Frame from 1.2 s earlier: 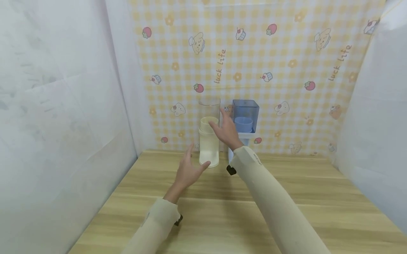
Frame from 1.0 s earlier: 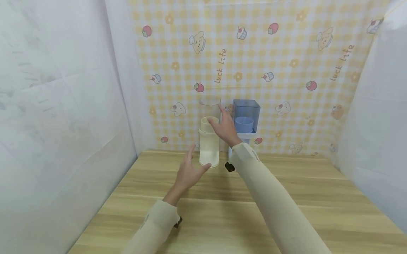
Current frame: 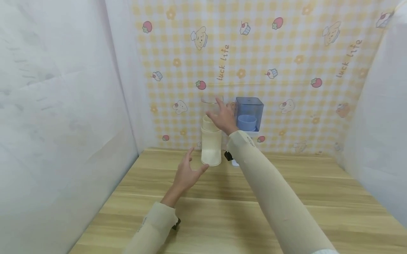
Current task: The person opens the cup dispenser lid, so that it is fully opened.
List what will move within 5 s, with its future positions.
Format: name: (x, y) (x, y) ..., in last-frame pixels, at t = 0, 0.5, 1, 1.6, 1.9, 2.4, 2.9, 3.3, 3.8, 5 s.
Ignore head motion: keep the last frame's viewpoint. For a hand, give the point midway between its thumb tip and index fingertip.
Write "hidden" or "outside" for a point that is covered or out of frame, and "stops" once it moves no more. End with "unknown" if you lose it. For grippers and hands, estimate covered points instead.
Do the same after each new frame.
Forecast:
cream cup dispenser stand: (211, 140) (211, 140) (211, 140) (209, 141) (208, 142) (208, 142) (208, 146) (209, 153) (212, 161) (211, 171)
clear plastic dispenser lid: (212, 112) (212, 112) (212, 112) (211, 113) (210, 113) (210, 114) (210, 116) (211, 121) (214, 128) (213, 136)
left hand: (199, 156) (200, 159) (197, 160) (194, 162) (193, 162) (189, 163) (191, 164) (191, 163) (190, 164) (187, 163)
right hand: (210, 104) (212, 104) (209, 102) (206, 107) (205, 107) (206, 108) (208, 111) (211, 117) (217, 124) (219, 133)

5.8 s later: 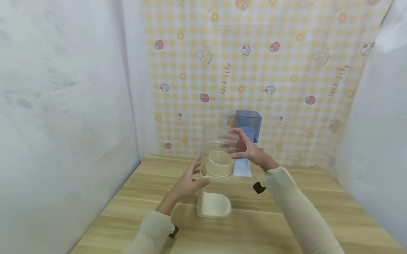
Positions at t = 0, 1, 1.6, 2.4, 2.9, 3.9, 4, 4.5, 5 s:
left hand: (202, 168) (206, 167) (207, 168) (208, 167) (211, 168) (212, 169) (211, 169) stops

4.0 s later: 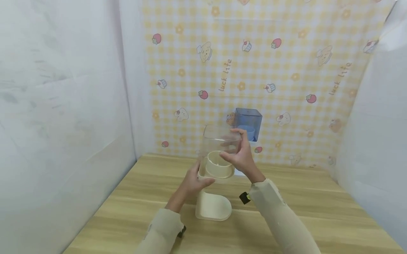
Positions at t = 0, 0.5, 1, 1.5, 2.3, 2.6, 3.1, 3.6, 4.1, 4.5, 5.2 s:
clear plastic dispenser lid: (221, 147) (220, 146) (221, 147) (222, 146) (224, 145) (231, 144) (246, 138) (265, 147) (272, 157) (272, 163) (273, 167)
right hand: (224, 142) (224, 145) (225, 145) (224, 146) (229, 140) (237, 136) (254, 132) (273, 137) (278, 149) (278, 156) (280, 160)

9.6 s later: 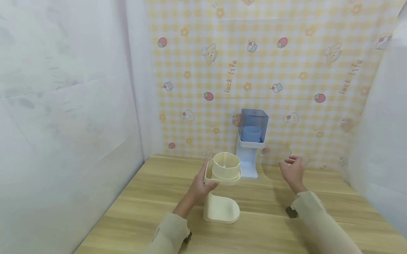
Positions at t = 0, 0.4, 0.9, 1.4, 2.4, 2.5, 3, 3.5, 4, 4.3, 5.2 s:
cream cup dispenser stand: (222, 184) (222, 185) (219, 187) (218, 184) (221, 178) (222, 178) (222, 175) (224, 169) (224, 164) (225, 162) (226, 155)
left hand: (212, 169) (210, 169) (207, 170) (206, 173) (207, 167) (209, 166) (217, 160) (219, 157) (219, 153) (220, 151) (221, 145)
right hand: (286, 160) (281, 159) (272, 160) (268, 161) (267, 164) (267, 165) (266, 165) (264, 166) (262, 162) (259, 158) (259, 139)

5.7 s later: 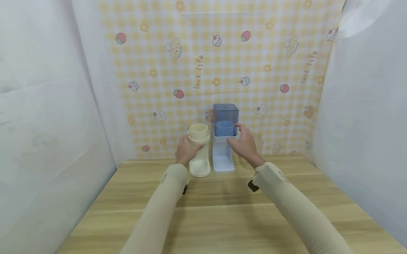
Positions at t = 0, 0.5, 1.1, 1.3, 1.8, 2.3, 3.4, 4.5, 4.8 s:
blue cup dispenser with tinted lid: (225, 137) (225, 137) (224, 137) (223, 138) (224, 138) (224, 138) (225, 143) (226, 160) (226, 166)
left hand: (194, 141) (195, 139) (193, 142) (191, 146) (201, 171) (205, 179) (205, 184) (201, 183) (199, 181)
right hand: (230, 132) (231, 128) (228, 118) (227, 114) (218, 111) (218, 114) (222, 118) (228, 133) (230, 139)

